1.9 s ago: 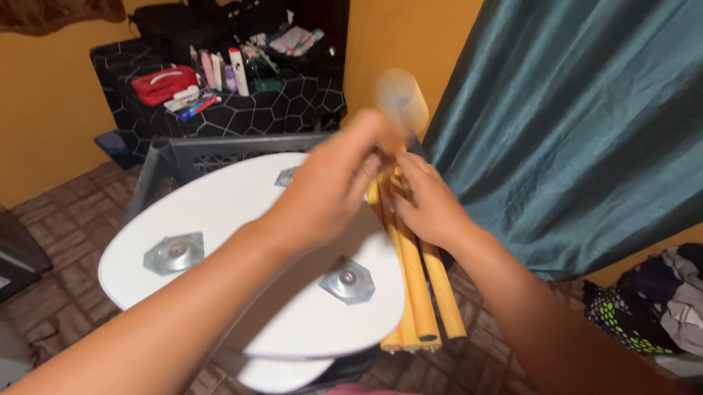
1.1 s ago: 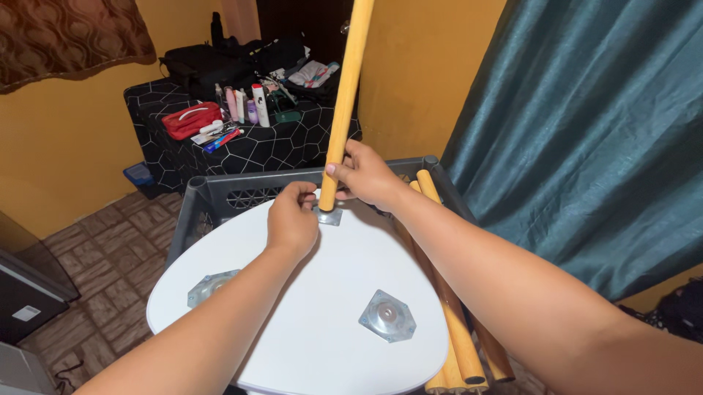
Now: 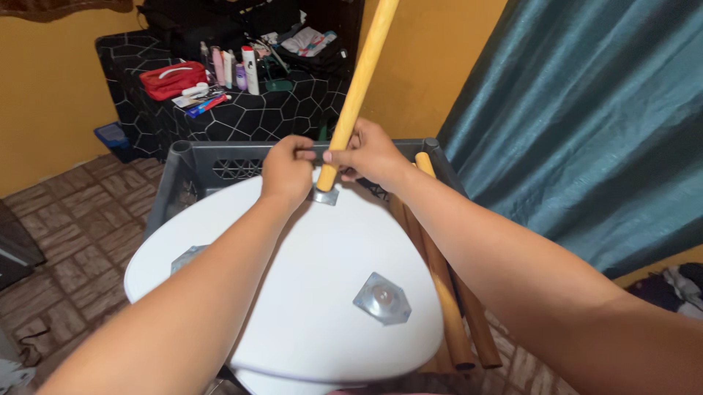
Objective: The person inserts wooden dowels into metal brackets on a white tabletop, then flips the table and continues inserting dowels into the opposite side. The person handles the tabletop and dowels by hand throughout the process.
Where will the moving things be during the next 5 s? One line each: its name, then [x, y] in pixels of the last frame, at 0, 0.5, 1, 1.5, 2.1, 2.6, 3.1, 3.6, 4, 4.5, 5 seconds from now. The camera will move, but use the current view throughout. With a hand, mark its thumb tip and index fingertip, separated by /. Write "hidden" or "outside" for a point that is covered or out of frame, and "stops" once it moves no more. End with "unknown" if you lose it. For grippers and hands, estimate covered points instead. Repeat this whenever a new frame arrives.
wooden dowel leg: [359, 86] [338, 82] [332, 87] [340, 83] [336, 80] [337, 81] [338, 87] stops
left hand: [302, 160]/[309, 145] [329, 178]/[324, 161] [316, 159]/[316, 136] [349, 110]/[330, 99] [341, 117]/[322, 98] [336, 117]/[326, 101] [340, 132]/[326, 114] [340, 129]/[330, 110] [342, 132]/[334, 112] [345, 127]/[335, 112] [347, 130]/[332, 116]
right hand: [324, 156]/[335, 142] [307, 152]/[325, 135] [317, 141]/[328, 131] [318, 143]/[321, 123] [321, 161]/[321, 147] [320, 160]/[319, 150] [319, 166]/[324, 145] [319, 166]/[324, 151] [322, 167]/[327, 156] [317, 175]/[324, 167] [314, 174]/[324, 166]

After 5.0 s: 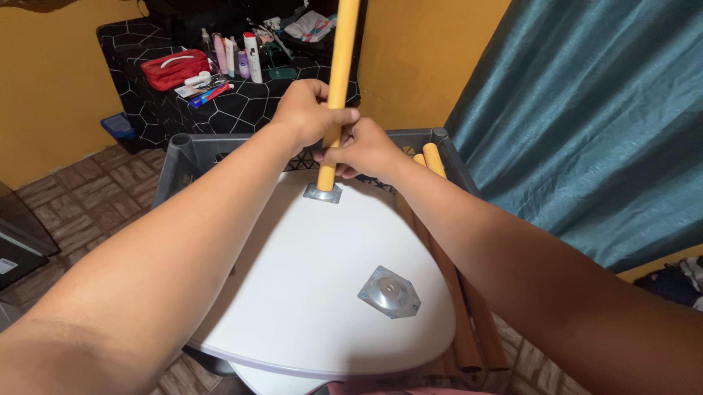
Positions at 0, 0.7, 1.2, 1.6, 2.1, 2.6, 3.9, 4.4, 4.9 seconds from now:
wooden dowel leg: [341, 77] [342, 77] [345, 78] [343, 78] [345, 75] [340, 70] [303, 61] stops
wooden dowel leg: [470, 280] [470, 280] [470, 280] [470, 280] [470, 280] [470, 280] [377, 77] [106, 90] [112, 78]
left hand: [351, 115]/[336, 102] [347, 115]/[341, 100] [349, 120]/[339, 112] [348, 125]/[331, 123] [349, 129]/[330, 127] [349, 124]/[319, 104] [306, 176]/[301, 147] [189, 181]/[186, 162] [189, 180]/[189, 160]
right hand: [318, 160]/[328, 152] [321, 157]/[327, 150] [323, 162]/[328, 157] [322, 165]/[329, 159] [324, 165]/[329, 159] [468, 205]/[487, 218] outside [235, 203]/[205, 162] [209, 211]/[173, 179]

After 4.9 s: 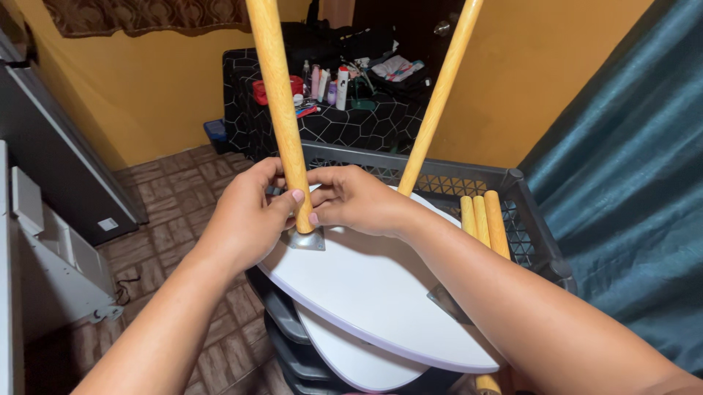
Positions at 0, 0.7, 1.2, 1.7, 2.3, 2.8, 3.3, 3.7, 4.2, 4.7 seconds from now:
wooden dowel leg: [280, 104] [287, 112] [294, 116] [302, 119] [297, 122] [297, 123] [297, 125] [295, 126] [293, 85] [290, 68]
left hand: [302, 192]/[302, 175] [306, 174]/[288, 159] [314, 167]/[291, 150] [307, 163]/[291, 141] [302, 162]/[290, 136] [310, 163]/[296, 141] [311, 171]/[302, 144] [317, 154]/[302, 143] outside/[265, 18] [220, 128]/[213, 150]
right hand: [310, 222]/[285, 189] [301, 228]/[290, 203] [298, 229]/[292, 203] [298, 230]/[299, 201] [292, 228]/[286, 201] [300, 230]/[287, 202] [297, 233]/[290, 209] [296, 232]/[289, 211] [298, 223]/[291, 206] [292, 215]/[287, 200]

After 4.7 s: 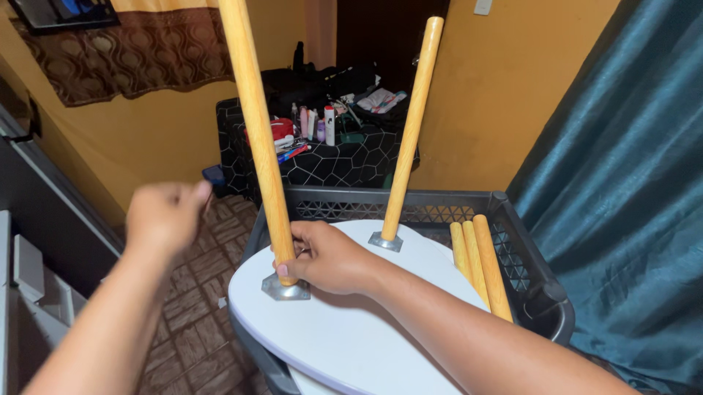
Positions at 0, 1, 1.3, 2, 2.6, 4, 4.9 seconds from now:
wooden dowel leg: [260, 137] [249, 189] [254, 189] [261, 189] [262, 193] [273, 245] [273, 245]
wooden dowel leg: [494, 283] [494, 283] [494, 283] [494, 283] [494, 283] [486, 326] outside
left hand: [204, 190]/[199, 211] [278, 228]/[273, 205] [279, 229]/[269, 204] [289, 229]/[272, 214] [292, 233]/[280, 221] [358, 261]/[348, 250] [495, 320]/[522, 258]
right hand: [277, 271]/[272, 255] [280, 270]/[266, 249] [275, 282]/[269, 250] [281, 279]/[269, 232] [280, 280]/[274, 245] [465, 303]/[487, 301] outside/[618, 280]

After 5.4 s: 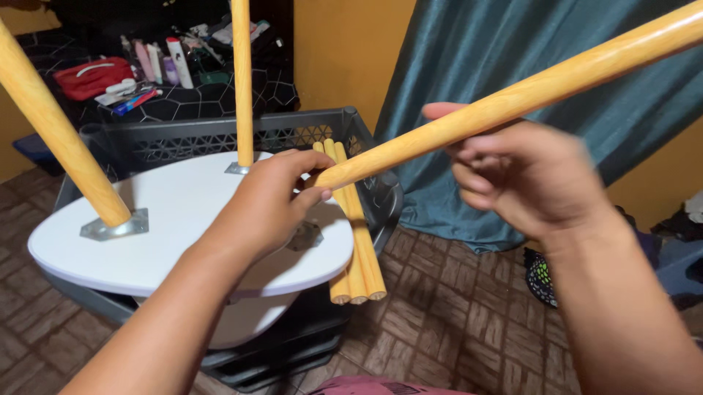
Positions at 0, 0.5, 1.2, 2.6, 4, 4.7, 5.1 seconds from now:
wooden dowel leg: [516, 101] [351, 93] [347, 100] [322, 100] [314, 111] [319, 107] [324, 105]
left hand: [333, 192]/[333, 165] [239, 214]/[250, 180] [266, 222]/[285, 196] [290, 233]/[289, 188] [293, 221]/[295, 186] [300, 219]/[297, 195] [303, 218]/[298, 197]
right hand: [468, 145]/[433, 117] [323, 144]/[322, 121] [318, 150]/[320, 130] [302, 152]/[294, 128] [286, 154]/[291, 136] [300, 163]/[291, 126] [296, 157]/[297, 126]

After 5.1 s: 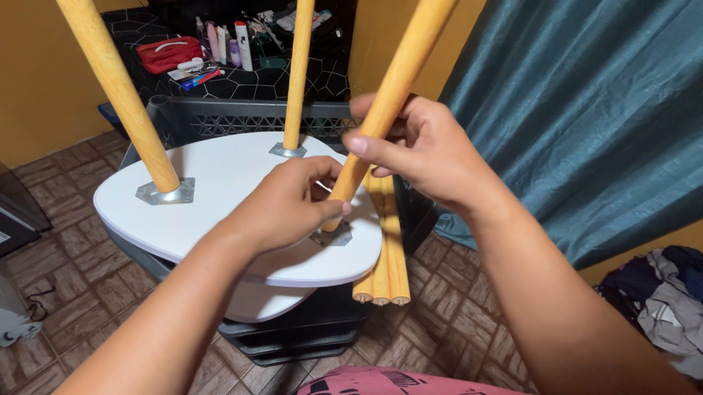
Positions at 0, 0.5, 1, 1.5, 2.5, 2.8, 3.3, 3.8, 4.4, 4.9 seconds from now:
large white tabletop: [239, 206] [239, 206] [239, 206] [239, 206] [244, 202] [229, 174] [498, 108] [518, 268] [496, 300] [473, 306]
wooden dowel leg: [299, 59] [299, 59] [299, 59] [299, 59] [299, 59] [284, 57] hidden hidden hidden hidden
wooden dowel leg: [116, 82] [116, 82] [116, 82] [116, 82] [116, 82] [111, 56] hidden hidden hidden hidden
wooden dowel leg: [388, 101] [387, 100] [394, 106] [396, 108] [414, 107] [419, 80] hidden hidden hidden hidden
left hand: [348, 210]/[347, 190] [353, 212]/[355, 185] [357, 219]/[353, 193] [354, 222]/[348, 203] [214, 241]/[230, 252] [214, 179]/[224, 172] [399, 144]/[412, 139] [418, 276]/[422, 271] [432, 289]/[440, 292] [420, 300]/[422, 301]
right hand: [353, 150]/[357, 119] [361, 156]/[360, 124] [357, 157]/[359, 144] [359, 166]/[358, 144] [286, 278]/[259, 220] [300, 235]/[266, 179] [561, 123]/[614, 62] [619, 336]/[608, 323] [567, 333]/[559, 336] [531, 337]/[538, 339]

